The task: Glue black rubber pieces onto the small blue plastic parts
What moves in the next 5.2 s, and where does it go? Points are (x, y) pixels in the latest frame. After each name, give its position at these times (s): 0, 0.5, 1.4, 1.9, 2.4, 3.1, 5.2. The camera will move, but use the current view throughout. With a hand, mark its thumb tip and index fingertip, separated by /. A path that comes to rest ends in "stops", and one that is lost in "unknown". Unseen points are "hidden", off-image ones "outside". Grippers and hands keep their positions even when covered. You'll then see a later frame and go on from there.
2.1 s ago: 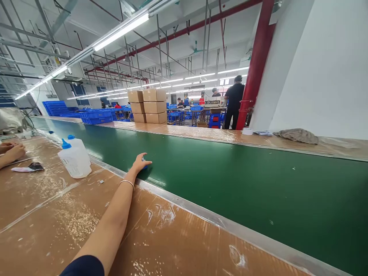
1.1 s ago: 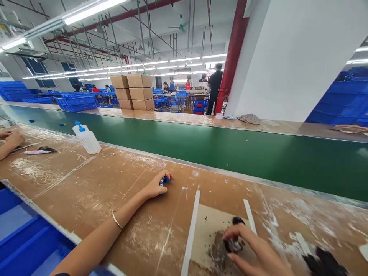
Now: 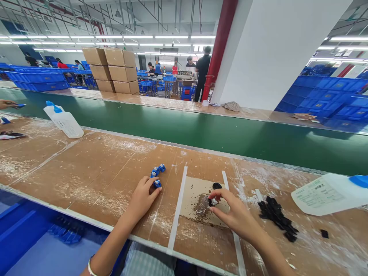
small blue plastic part: (157, 184) (181, 222) (189, 240) (189, 236) (192, 239) (203, 258) (82, 251)
black rubber piece: (210, 202) (206, 220) (196, 237) hidden hidden hidden hidden
black rubber piece: hidden hidden hidden hidden hidden (264, 205) (232, 214)
left hand: (159, 188)/(161, 182) (180, 220)/(184, 221) (191, 234)/(195, 236) (195, 231)/(201, 225) (194, 233)/(198, 228) (200, 251)/(206, 232) (89, 252)/(87, 246)
right hand: (214, 206)/(212, 199) (211, 228)/(211, 210) (200, 244)/(198, 243) (203, 247)/(191, 237) (263, 234)/(259, 223) (271, 217)/(258, 213) (233, 219)/(235, 208)

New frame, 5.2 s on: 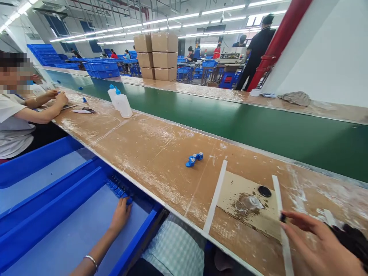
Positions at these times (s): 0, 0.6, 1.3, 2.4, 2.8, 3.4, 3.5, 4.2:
small blue plastic part: (190, 163) (190, 163) (190, 160) (251, 205) (251, 207) (251, 206) (248, 206) (247, 220)
black rubber piece: (283, 219) (256, 197) (261, 195) (262, 207) (259, 207) (255, 206) (252, 205) hidden
left hand: (132, 203)/(130, 199) (130, 197)/(127, 192) (195, 163)/(192, 157) (254, 208)/(252, 197) (256, 209)/(255, 198) (252, 205)/(257, 199) (250, 204)/(256, 202) (256, 217)/(254, 215)
right hand: (284, 224)/(287, 214) (258, 201)/(256, 193) (265, 200)/(263, 191) (267, 213)/(265, 201) (265, 213)/(262, 204) (271, 217)/(267, 206) (284, 222)/(279, 213) outside/(358, 240)

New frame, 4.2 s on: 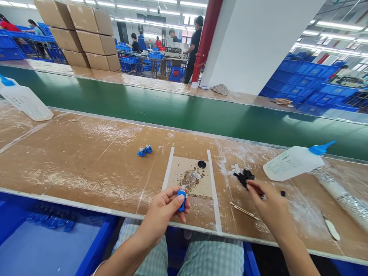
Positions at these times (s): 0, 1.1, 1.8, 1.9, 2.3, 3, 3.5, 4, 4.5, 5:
small blue plastic part: (182, 200) (47, 246) (76, 241) (77, 241) (77, 240) (69, 231) (67, 231) (64, 230) (56, 230) (56, 230)
small blue plastic part: (141, 153) (141, 153) (141, 153) (141, 153) (141, 153) (141, 153) (141, 153) (140, 155) (157, 186) (175, 206)
black rubber piece: (246, 184) (226, 187) hidden hidden hidden (200, 183) (193, 178) (195, 175) (199, 183) (185, 201)
left hand: (186, 195)/(187, 194) (51, 239)/(52, 239) (82, 241)/(79, 240) (83, 241)/(79, 239) (79, 243)/(76, 237) (76, 233)/(67, 230) (68, 207)/(66, 200) (143, 159)/(146, 152) (154, 183)/(156, 180) (173, 204)/(178, 195)
right hand: (250, 187)/(247, 183) (231, 190)/(223, 179) unknown

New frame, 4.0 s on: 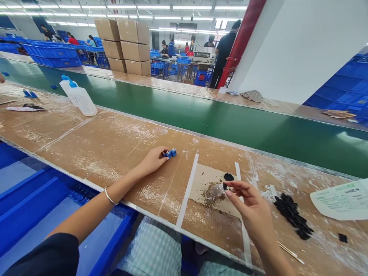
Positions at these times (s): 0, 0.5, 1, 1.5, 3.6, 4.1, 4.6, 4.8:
small blue plastic part: (166, 154) (186, 191) (209, 219) (207, 218) (102, 223) (100, 216) (107, 213) (107, 213)
black rubber piece: (225, 186) (237, 198) (221, 215) (215, 216) hidden hidden hidden hidden
left hand: (168, 158)/(172, 152) (184, 187)/(184, 183) (208, 215)/(210, 206) (208, 215)/(208, 208) (111, 224)/(110, 218) (105, 221)/(107, 215) (92, 203)/(93, 200) (121, 174)/(122, 169)
right hand: (228, 191)/(229, 184) (246, 202)/(238, 188) (226, 222)/(231, 207) (219, 227)/(218, 222) unknown

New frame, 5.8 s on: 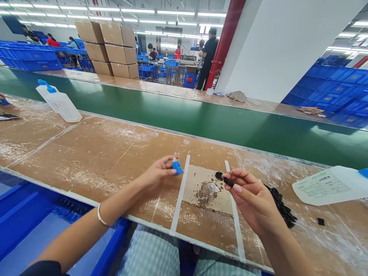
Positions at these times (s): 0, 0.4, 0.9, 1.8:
small blue plastic part: (177, 167) (206, 206) (205, 209) (194, 205)
black rubber piece: (229, 182) (215, 203) (211, 207) hidden
left hand: (178, 171)/(180, 160) (207, 212)/(204, 195) (207, 216)/(204, 197) (209, 217)/(208, 197)
right hand: (235, 185)/(234, 173) (221, 207)/(222, 191) (218, 211)/(219, 201) (210, 225)/(198, 210)

